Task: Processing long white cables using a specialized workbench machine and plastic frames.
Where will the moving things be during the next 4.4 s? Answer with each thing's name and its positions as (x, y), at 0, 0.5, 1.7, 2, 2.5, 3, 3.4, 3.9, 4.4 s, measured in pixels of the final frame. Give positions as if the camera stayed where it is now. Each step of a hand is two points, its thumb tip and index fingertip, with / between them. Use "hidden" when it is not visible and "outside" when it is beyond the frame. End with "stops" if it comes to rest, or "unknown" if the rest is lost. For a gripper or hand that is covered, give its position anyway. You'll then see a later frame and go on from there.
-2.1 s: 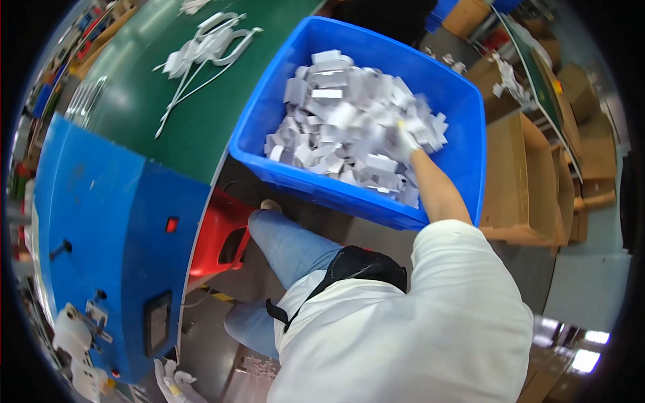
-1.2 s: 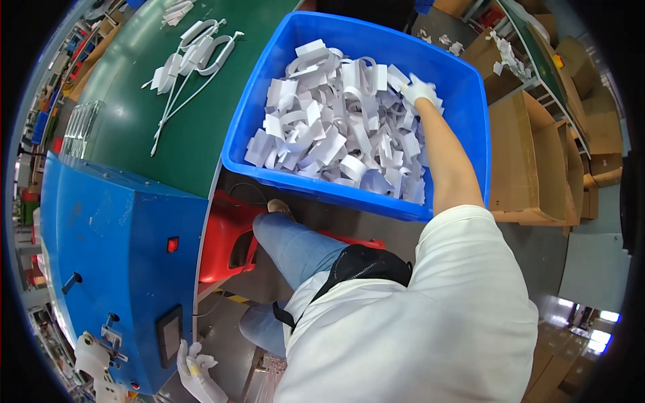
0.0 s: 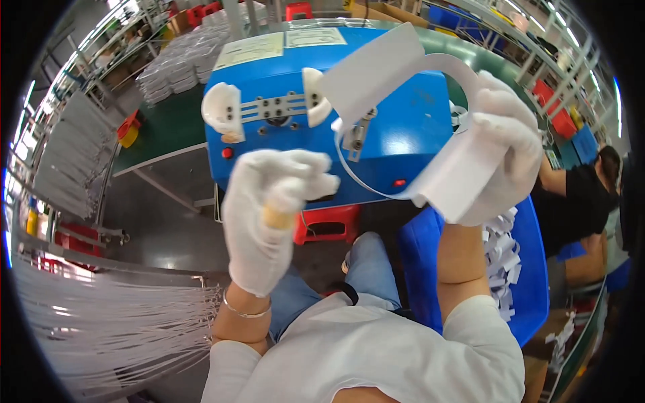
white plastic frame with flaps: (413, 126) (272, 107) (286, 95) (265, 99) stops
long white cable: hidden hidden hidden hidden (70, 211) (254, 203) (309, 215) (319, 170) (358, 141)
left hand: (296, 180)/(294, 167) (209, 95)/(212, 66) (263, 145)/(273, 149) (77, 257)/(64, 267) (115, 218)/(120, 203) (217, 243)/(232, 170) (118, 267)/(135, 267) (203, 152)/(221, 151) (208, 122)/(214, 121)
right hand: (456, 121)/(475, 116) (395, 124)/(388, 95) (320, 59)/(319, 49) (359, 73)/(348, 56) (288, 148)/(260, 101) (344, 179)/(341, 193) (489, 169)/(474, 162) (421, 188)/(420, 193) (423, 157)/(427, 160)

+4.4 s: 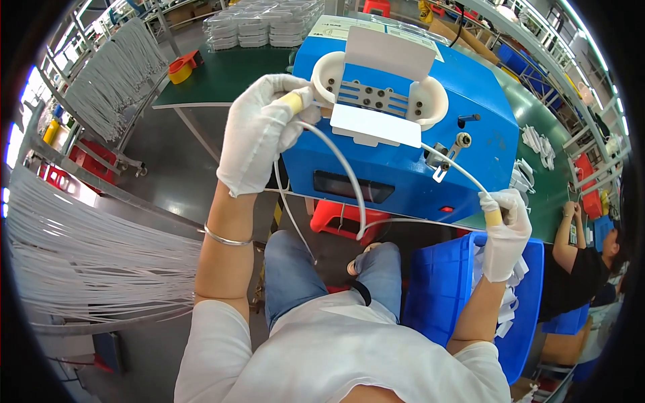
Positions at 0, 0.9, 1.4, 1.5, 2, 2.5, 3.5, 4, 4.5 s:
long white cable: (443, 163) (445, 271) (451, 282) (451, 287) (480, 258) (492, 167) (414, 88) (321, 76) (329, 74)
left hand: (302, 88)/(307, 88) (285, 118)/(264, 86) (271, 216)/(278, 193) (306, 238)/(309, 223) (368, 285)/(376, 278) (344, 278)/(350, 268) (392, 26)/(414, 27) (269, 52)/(282, 47) (321, 60)/(346, 42)
right hand: (484, 197)/(486, 200) (516, 140)/(515, 144) (545, 169)/(541, 170) (543, 177)/(540, 180) (515, 185)/(513, 196) (506, 178)/(499, 189) (444, 36)/(450, 31) (362, 86)/(379, 75) (370, 87)/(377, 76)

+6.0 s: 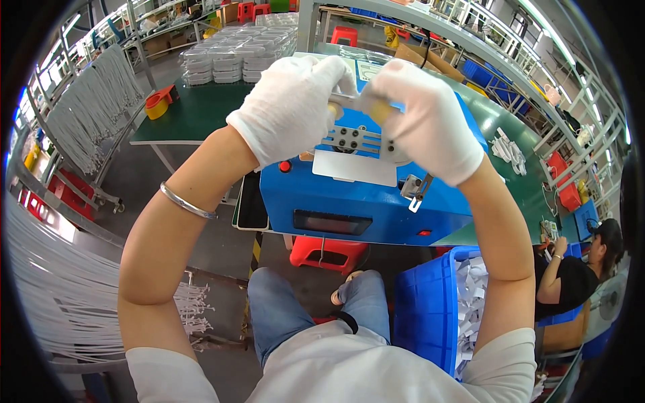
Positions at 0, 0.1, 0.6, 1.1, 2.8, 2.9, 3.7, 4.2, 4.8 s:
white plastic frame with flaps: (355, 146) (355, 145) (355, 140) (374, 140) hidden hidden hidden hidden hidden
long white cable: (348, 104) (348, 102) (353, 108) (365, 103) hidden hidden hidden hidden hidden
white plastic frame with flaps: hidden hidden hidden hidden (431, 207) (415, 177) (360, 134) stops
left hand: (331, 103)/(338, 84) (330, 102)/(337, 84) (292, 133)/(297, 111) (342, 178)/(364, 151) (386, 189)/(397, 150) (358, 154)/(366, 121) (326, 174)/(331, 181) (186, 182)/(181, 172) (51, 195)/(52, 204)
right hand: (373, 104)/(372, 94) (365, 95)/(371, 90) (410, 83)/(379, 94) (397, 117)/(386, 114) (471, 178)/(456, 166) (477, 162)/(461, 148) (409, 109)/(407, 92) (452, 128)/(446, 105) (434, 158)/(428, 141)

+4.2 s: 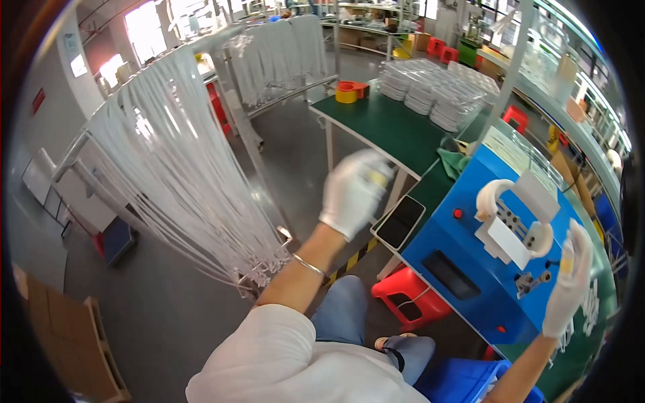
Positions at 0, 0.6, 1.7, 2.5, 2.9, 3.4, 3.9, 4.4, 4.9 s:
long white cable: hidden (221, 104) (444, 293) (487, 288) (520, 286) (526, 289) (491, 373) (500, 359) (509, 350)
left hand: (378, 174)/(378, 164) (230, 98)/(224, 105) (433, 292)/(444, 261) (487, 254)/(485, 262) (464, 196)/(461, 199) (469, 199)/(466, 197) (451, 197)/(447, 173) (378, 221)/(386, 209) (387, 297)/(394, 291)
right hand: (565, 243)/(569, 224) (547, 257)/(548, 244) (480, 319)/(468, 322) (505, 335)/(495, 334) (529, 331)/(525, 336) (540, 324)/(537, 328) (589, 284)/(586, 286) (580, 284)/(578, 287) (590, 309)/(585, 313)

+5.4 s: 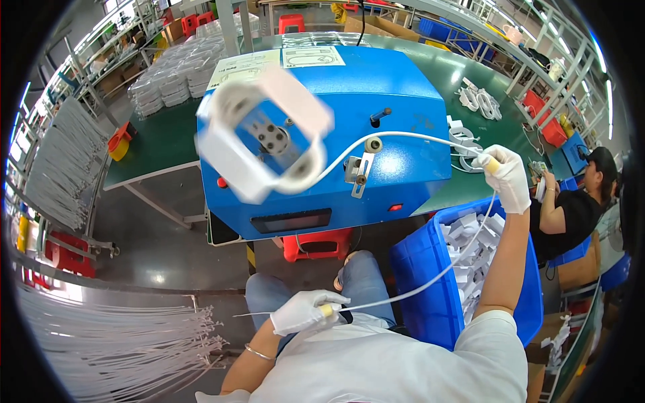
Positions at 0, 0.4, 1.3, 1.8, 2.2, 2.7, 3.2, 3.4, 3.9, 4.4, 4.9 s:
long white cable: (469, 227) (400, 159) (329, 149) (345, 143) (316, 215) (174, 149) (296, 222) (258, 245) (203, 216) (192, 139) (216, 180)
left hand: (337, 310)/(343, 302) (324, 305)/(326, 297) (334, 289)/(348, 261) (250, 262)/(259, 243) (243, 196)/(286, 187) (127, 64)/(168, 34) (200, 202)/(264, 225) (197, 185)/(229, 185) (150, 163)/(169, 157) (157, 175)/(173, 158) (218, 192)/(243, 189)
right hand: (480, 153)/(479, 162) (440, 171)/(436, 184) (404, 147)/(401, 145) (420, 121)/(418, 122) (393, 255)/(386, 256) (313, 83)/(304, 51) (366, 242)/(357, 245) (297, 301)/(291, 298) (305, 319)/(301, 308) (385, 130)/(374, 123) (350, 243)/(344, 243)

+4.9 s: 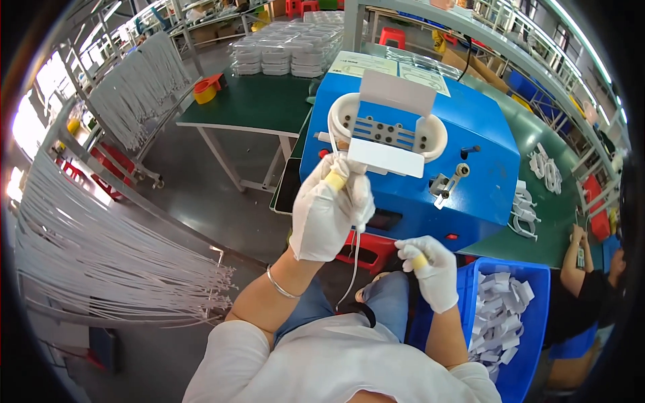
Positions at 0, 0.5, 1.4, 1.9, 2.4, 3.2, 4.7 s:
long white cable: (334, 146) (347, 150) (456, 202) (449, 150) (423, 118) (334, 103) (439, 129)
left hand: (331, 157)/(355, 163) (357, 170)/(379, 176) (442, 260)/(451, 251) (363, 173)/(374, 162) (406, 68)/(420, 75) (299, 126)/(309, 127) (422, 82)/(443, 90)
right hand: (410, 248)/(404, 247) (395, 254)/(388, 247) (494, 235)/(487, 243) (524, 136)/(520, 140) (423, 25)/(428, 30) (461, 223)/(457, 213) (446, 63)/(446, 60)

